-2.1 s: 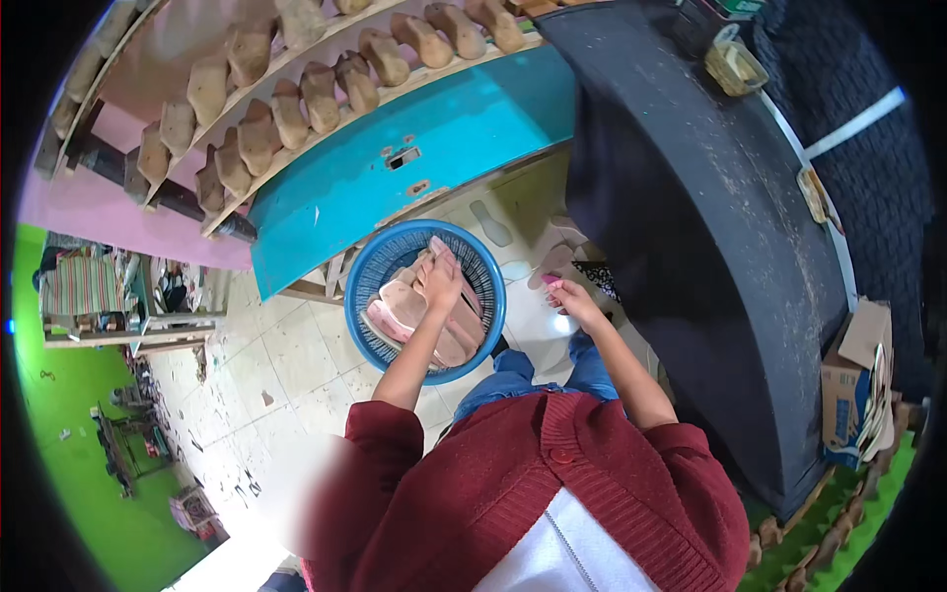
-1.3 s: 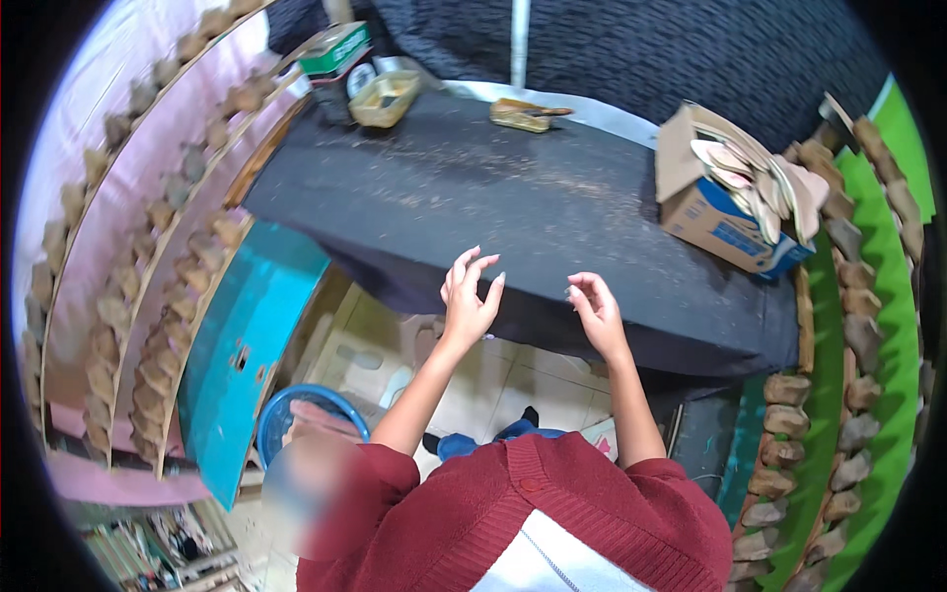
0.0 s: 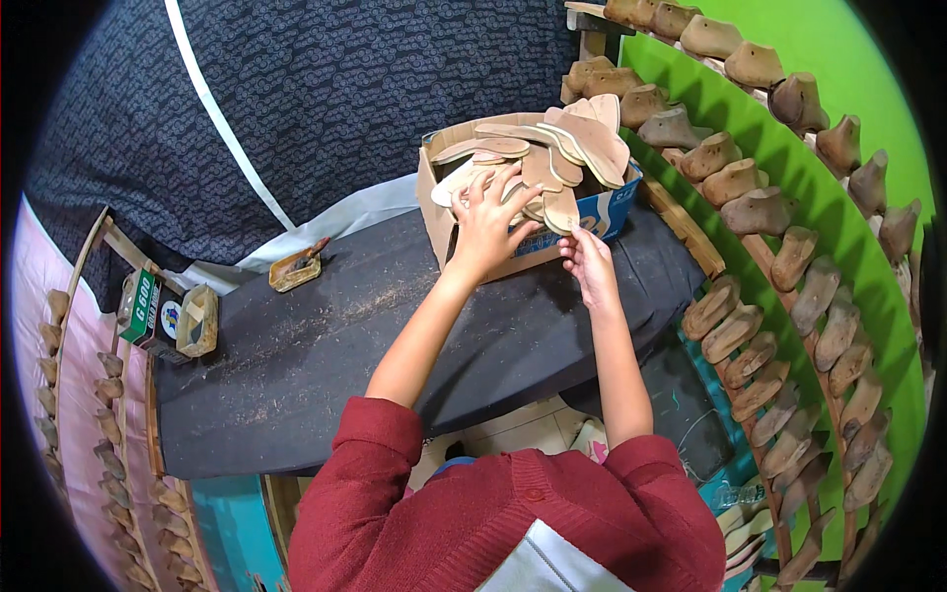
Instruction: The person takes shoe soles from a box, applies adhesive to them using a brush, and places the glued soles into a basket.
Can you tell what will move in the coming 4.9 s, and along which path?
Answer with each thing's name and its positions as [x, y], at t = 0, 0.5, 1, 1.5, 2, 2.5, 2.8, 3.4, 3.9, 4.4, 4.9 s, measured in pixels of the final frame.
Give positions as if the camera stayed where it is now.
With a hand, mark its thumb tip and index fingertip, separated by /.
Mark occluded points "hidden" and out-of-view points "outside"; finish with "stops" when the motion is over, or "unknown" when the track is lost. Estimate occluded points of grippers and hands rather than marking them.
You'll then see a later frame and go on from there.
tan shoe sole with pale heel tip: [553, 200] [555, 202] [559, 222] [587, 267] [550, 322] [431, 361] [368, 381] [312, 363] [294, 363] stops
left hand: [534, 227]/[539, 190] [536, 223]/[535, 184] [533, 218]/[534, 182] [513, 230]/[483, 184] [458, 311]/[506, 306] [339, 404]/[378, 385] [292, 446]/[317, 419] [242, 433]/[255, 405] [261, 403]/[249, 388] [275, 402]/[260, 386] [256, 396]/[262, 391]
right hand: [578, 226]/[567, 231] [577, 229]/[568, 242] [584, 261]/[574, 272] [629, 344]/[611, 341] [608, 400]/[598, 402] [534, 368]/[526, 367] [448, 355]/[444, 356] [368, 330]/[368, 333] [357, 331]/[359, 334] [351, 314]/[361, 320] [331, 228]/[336, 238]

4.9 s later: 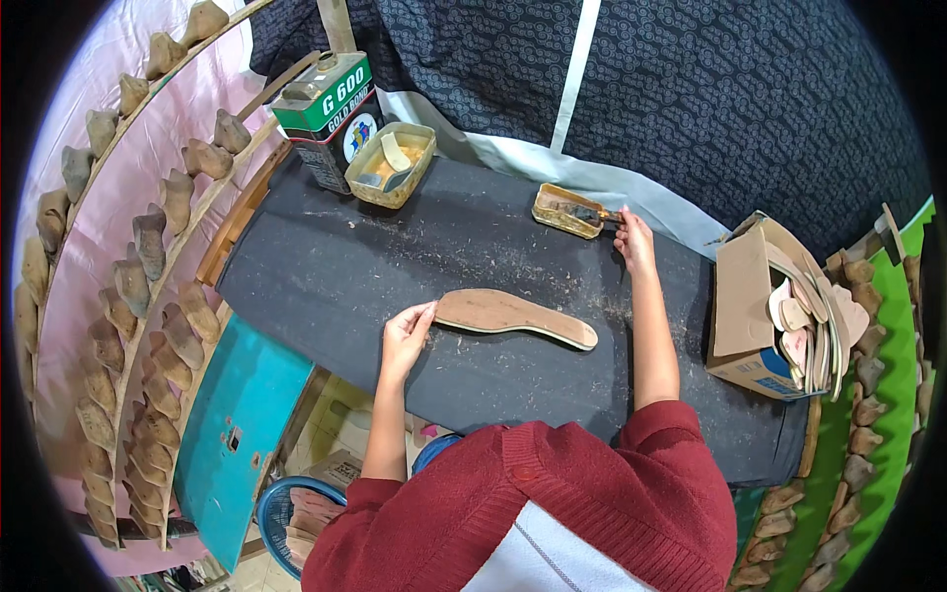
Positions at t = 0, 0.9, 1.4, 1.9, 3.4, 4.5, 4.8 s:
glue brush: [595, 215] [600, 198] [608, 205] [614, 208] [558, 296] [540, 300] [592, 330]
left hand: [430, 311]/[436, 306] [431, 315]/[438, 302] [432, 314]/[441, 304] [431, 313]/[440, 303] [432, 311]/[454, 303] stops
right hand: [628, 205]/[621, 215] [615, 206]/[614, 194] [635, 209]/[632, 198] [653, 218]/[649, 210] [612, 287]/[601, 281] [593, 298]/[582, 290] [645, 328]/[638, 323]

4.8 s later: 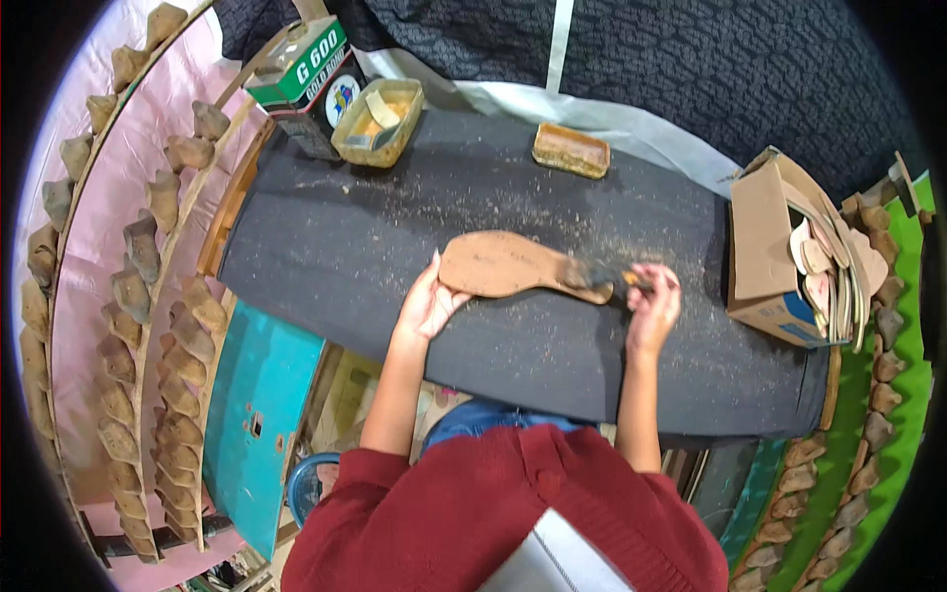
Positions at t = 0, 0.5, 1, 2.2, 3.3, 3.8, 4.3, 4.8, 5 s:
glue brush: [607, 277] [569, 252] [640, 275] [639, 287] [612, 153] [629, 156] [542, 247] [631, 280] [609, 265]
right hand: [663, 273]/[655, 267] [624, 244]/[613, 239] [695, 272]/[683, 269] [695, 285]/[686, 281] [650, 143]/[643, 144] [672, 159]/[664, 156] [603, 240]/[590, 233] [683, 274]/[672, 270] [669, 259]/[657, 254]

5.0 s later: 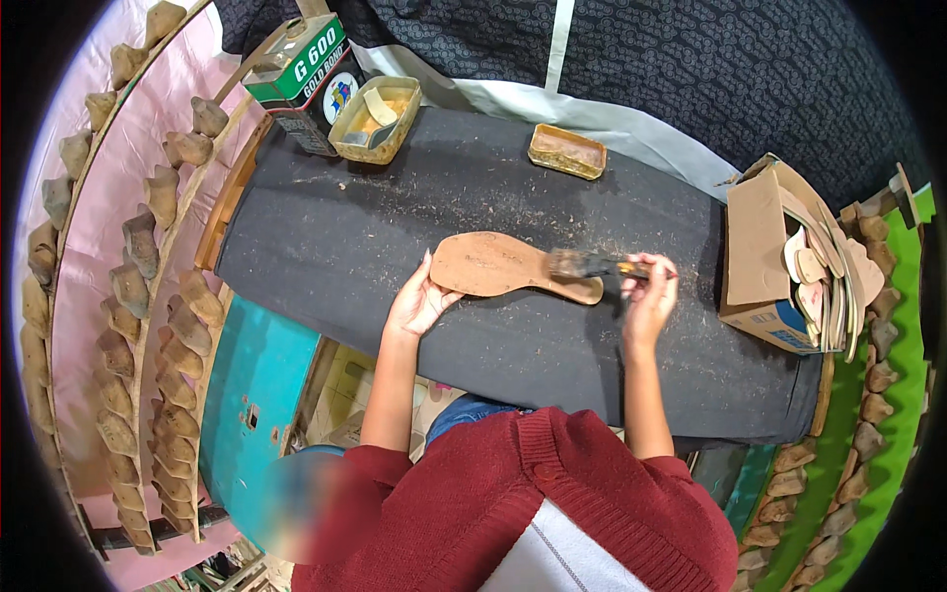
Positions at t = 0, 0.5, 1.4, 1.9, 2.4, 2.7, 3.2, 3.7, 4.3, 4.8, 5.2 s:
tan shoe sole with pale heel tip: [511, 265] [512, 251] [523, 232] stops
glue brush: [601, 266] [604, 274] [626, 289] [624, 298] [628, 303] [635, 301] [634, 304] [649, 299] [638, 298] [646, 292] [637, 298]
left hand: [426, 254]/[451, 249] [429, 226]/[458, 221] [438, 190]/[487, 181] stops
right hand: [661, 263]/[650, 257] [652, 278]/[644, 268] [666, 299]/[663, 289] [671, 306]/[665, 300] [680, 309]/[672, 304] [685, 311]/[677, 305] stops

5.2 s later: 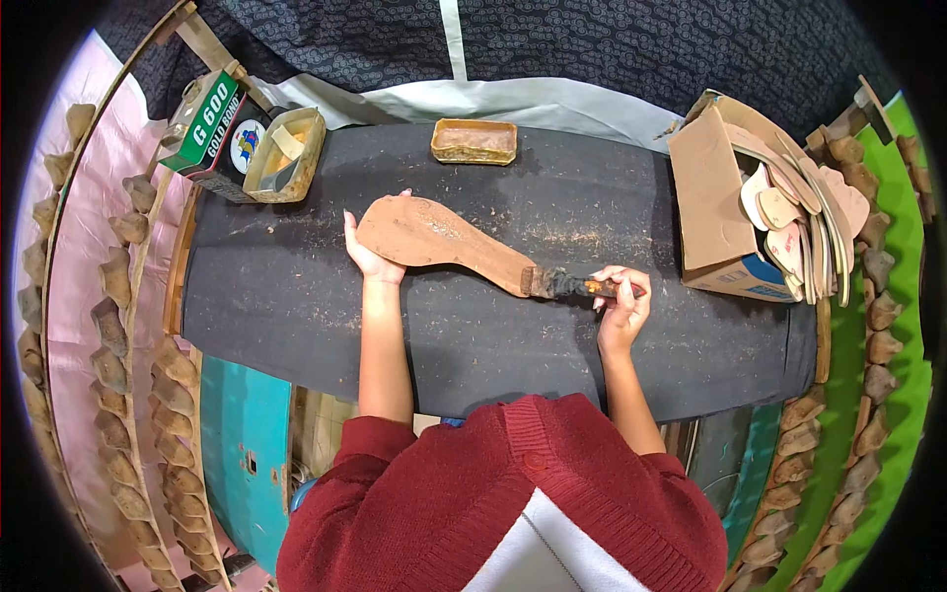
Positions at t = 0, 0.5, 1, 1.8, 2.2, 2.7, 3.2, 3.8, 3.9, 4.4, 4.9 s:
glue brush: [573, 284] [588, 278] [576, 294] [581, 275] [584, 279] [585, 277] [447, 217] [563, 289] [582, 295] [514, 125] [520, 131]
right hand: [632, 280]/[624, 277] [643, 282]/[635, 278] [634, 285]/[626, 281] [639, 275]/[631, 271] [640, 275]/[632, 271] [643, 271]/[633, 267] [479, 215]/[479, 201] [599, 287]/[599, 282] [617, 277]/[615, 276] [555, 105]/[545, 106] [555, 116]/[546, 116]

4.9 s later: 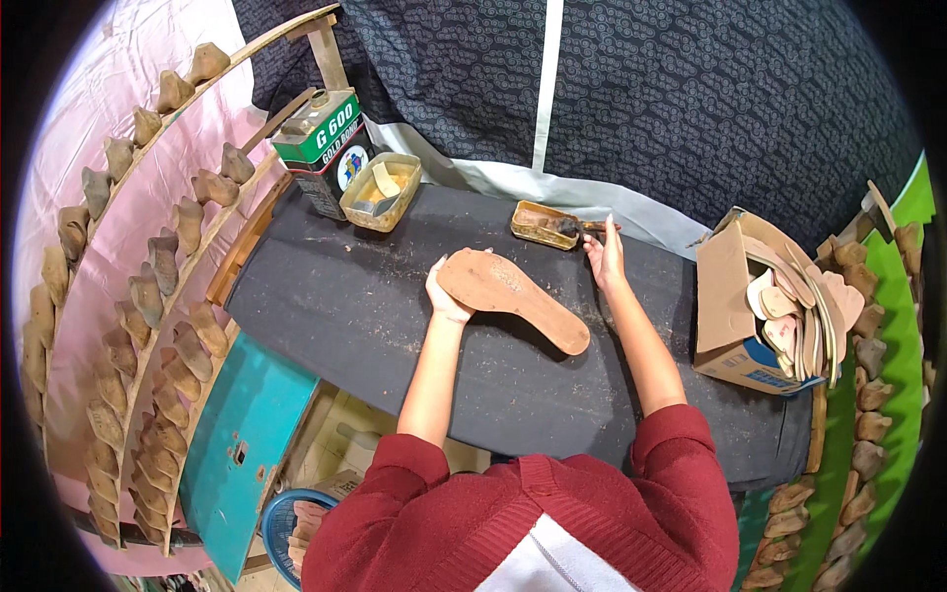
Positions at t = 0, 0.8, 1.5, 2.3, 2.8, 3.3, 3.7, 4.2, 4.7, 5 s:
tan shoe sole with pale heel tip: [511, 293] [295, 482] [329, 548] [329, 552] [329, 552] hidden hidden hidden hidden hidden
tan shoe sole: hidden hidden hidden hidden hidden [839, 343] [839, 343] [843, 340] [848, 348] [869, 407]
left hand: [445, 256]/[473, 248] [223, 464]/[238, 452] [275, 563]/[293, 547] [279, 529]/[287, 525] [360, 465]/[367, 439] [676, 404]/[680, 377] [797, 386]/[800, 372] [801, 366]/[804, 360] [790, 371]/[796, 367] [770, 392]/[779, 379]
right hand: [610, 218]/[602, 217] [292, 455]/[301, 485] [328, 538]/[333, 541] [384, 484]/[391, 480] [475, 479]/[455, 461] [742, 443]/[741, 424] [805, 430]/[814, 422] [818, 366]/[834, 380] [831, 365]/[843, 377] [843, 425]/[858, 441]

